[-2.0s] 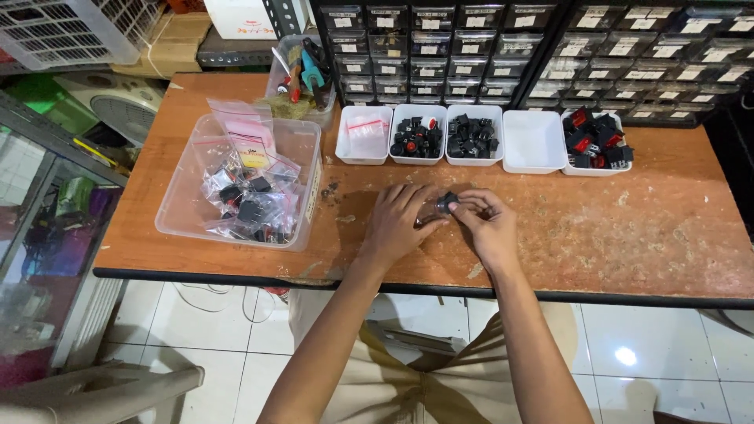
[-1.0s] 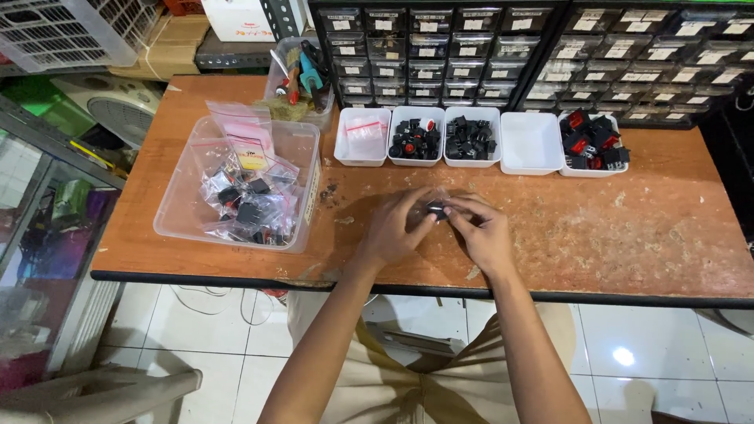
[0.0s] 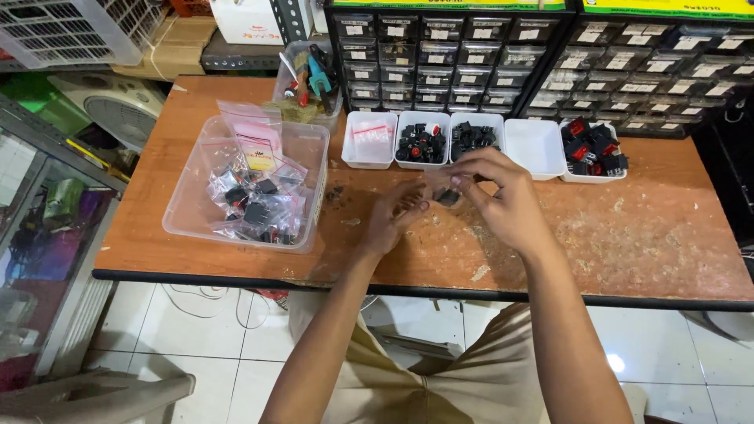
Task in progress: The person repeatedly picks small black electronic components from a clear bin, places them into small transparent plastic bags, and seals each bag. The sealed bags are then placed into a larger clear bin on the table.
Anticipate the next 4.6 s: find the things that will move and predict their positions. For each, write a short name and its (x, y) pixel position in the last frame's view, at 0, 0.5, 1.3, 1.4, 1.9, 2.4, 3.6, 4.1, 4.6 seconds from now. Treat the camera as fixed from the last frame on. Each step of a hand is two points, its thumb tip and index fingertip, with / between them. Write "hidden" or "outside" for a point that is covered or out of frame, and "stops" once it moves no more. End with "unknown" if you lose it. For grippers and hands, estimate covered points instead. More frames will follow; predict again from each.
black rocker switch: (447, 197) (434, 205) (412, 210) (411, 210) (405, 206) (410, 202) (425, 197) (428, 201) (435, 205)
small clear zip bag: (441, 188) (434, 202) (425, 206) (423, 206) (423, 198) (417, 186) (413, 179) (411, 189) (422, 198)
left hand: (431, 205)/(428, 186) (435, 203)/(434, 194) (432, 215)/(428, 204) (430, 213)/(427, 205) (424, 211)/(421, 202) (416, 192)/(411, 187) (426, 209)/(417, 187) (426, 191)/(420, 185) (423, 197)/(418, 190)
right hand: (454, 180)/(448, 175) (447, 213)/(444, 207) (436, 206)/(433, 204) (438, 202)/(433, 202) (438, 207)/(434, 195) (425, 214)/(426, 198) (436, 212)/(447, 191) (430, 215)/(444, 192) (423, 220)/(442, 185)

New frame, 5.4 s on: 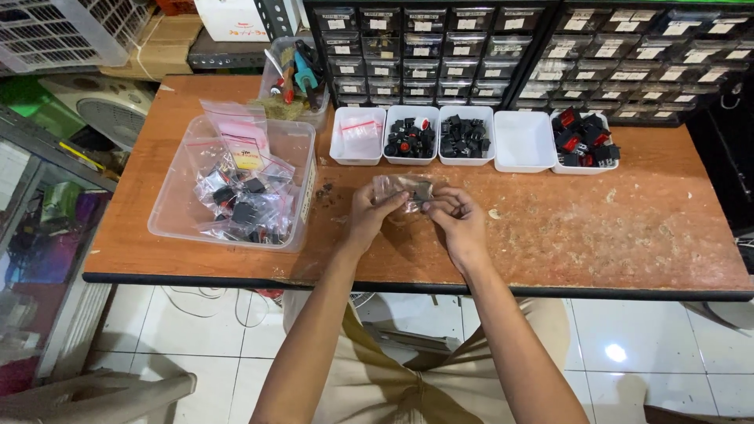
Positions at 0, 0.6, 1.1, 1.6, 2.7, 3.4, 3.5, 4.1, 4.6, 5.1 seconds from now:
black rocker switch: (421, 194) (417, 194) (422, 201) (433, 210) (424, 197) (419, 198) (420, 195) (422, 199) (424, 205) (426, 209)
small clear zip bag: (403, 192) (412, 193) (414, 203) (415, 210) (427, 186) (421, 182) (420, 177) (424, 180) (428, 188) (430, 190)
left hand: (408, 194)/(401, 188) (403, 183)/(398, 179) (410, 195)/(407, 187) (399, 183)/(397, 178) (410, 195)/(401, 184) (410, 200)/(410, 176) (408, 199)/(408, 174) (411, 203)/(410, 176) (417, 211)/(414, 178) (416, 214)/(416, 179)
right hand: (423, 210)/(435, 191) (431, 200)/(439, 184) (415, 215)/(433, 176) (414, 224)/(427, 189) (435, 196)/(441, 186) (420, 210)/(433, 187) (426, 207)/(437, 187) (428, 204)/(434, 187) (413, 210)/(421, 195) (427, 198)/(425, 192)

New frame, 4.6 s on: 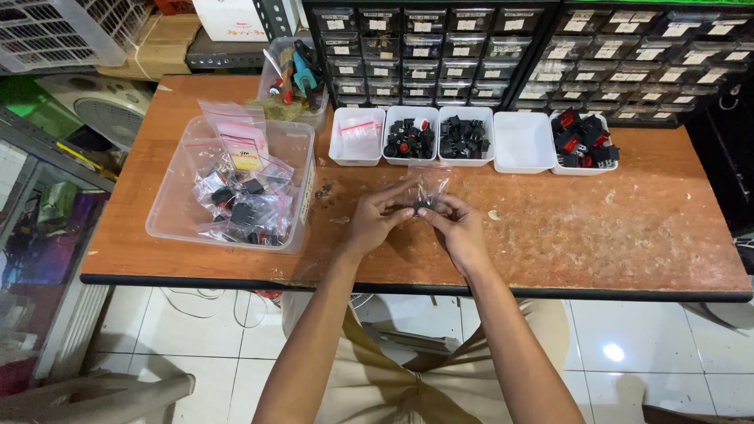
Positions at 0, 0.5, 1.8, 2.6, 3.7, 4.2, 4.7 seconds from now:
black rocker switch: (423, 206) (425, 210) (418, 201) (420, 211) (421, 217) (420, 226) (416, 232)
small clear zip bag: (428, 188) (430, 190) (419, 186) (425, 193) (421, 212) (418, 222) (416, 224)
left hand: (416, 212)/(414, 179) (415, 214)/(415, 180) (407, 204)/(408, 172) (419, 205)/(415, 188) (411, 204)/(414, 195) stops
right hand: (412, 211)/(421, 196) (426, 198)/(425, 193) (427, 204)/(435, 187) (418, 203)/(423, 194) (429, 201)/(427, 197) (416, 211)/(419, 203) (421, 207)/(421, 199)

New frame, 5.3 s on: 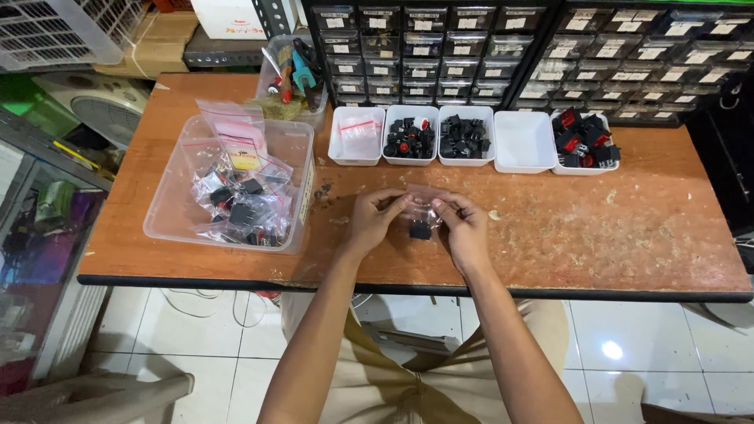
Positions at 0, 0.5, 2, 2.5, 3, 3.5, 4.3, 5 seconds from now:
black rocker switch: (421, 231) (419, 236) (416, 240) (409, 238) (405, 233) (417, 221) (425, 223) (236, 190)
small clear zip bag: (422, 213) (420, 221) (418, 225) (412, 226) (406, 221) (415, 208) (422, 212) (216, 168)
left hand: (413, 195)/(411, 191) (417, 201)/(415, 195) (413, 199)/(412, 197) (418, 200)/(419, 197) (408, 192)/(411, 188) (423, 206)/(412, 216) (417, 210)/(416, 202) (214, 168)/(209, 172)
right hand: (432, 199)/(431, 191) (427, 199)/(428, 192) (428, 195)/(423, 198) (427, 203)/(424, 204) (420, 215)/(425, 191) (418, 214)/(431, 190) (424, 202)/(420, 208) (442, 194)/(431, 202)

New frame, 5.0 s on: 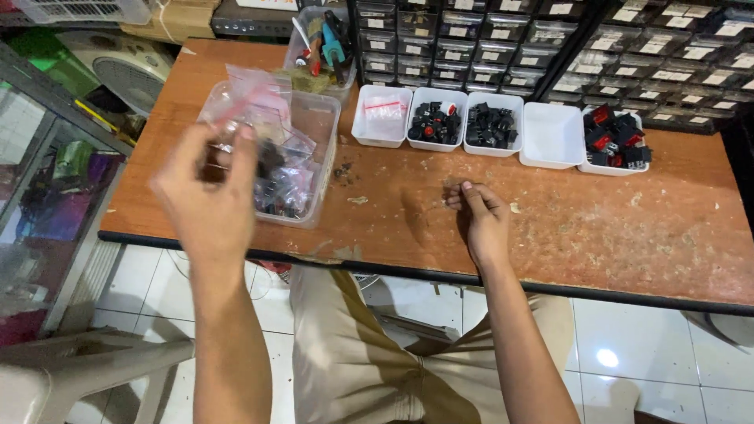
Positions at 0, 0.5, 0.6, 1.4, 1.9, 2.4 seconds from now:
small clear zip bag: hidden hidden hidden (387, 114) (462, 189) (445, 210)
left hand: (249, 132)/(244, 136) (358, 162)/(354, 152) (393, 170)/(398, 154) (382, 133)/(387, 128) (432, 176)/(435, 169) (448, 203)/(449, 185)
right hand: (466, 183)/(454, 190) (464, 183)/(453, 192) (464, 184)/(453, 193) (460, 183)/(453, 196) (460, 191)/(460, 183) (444, 197)/(438, 205)

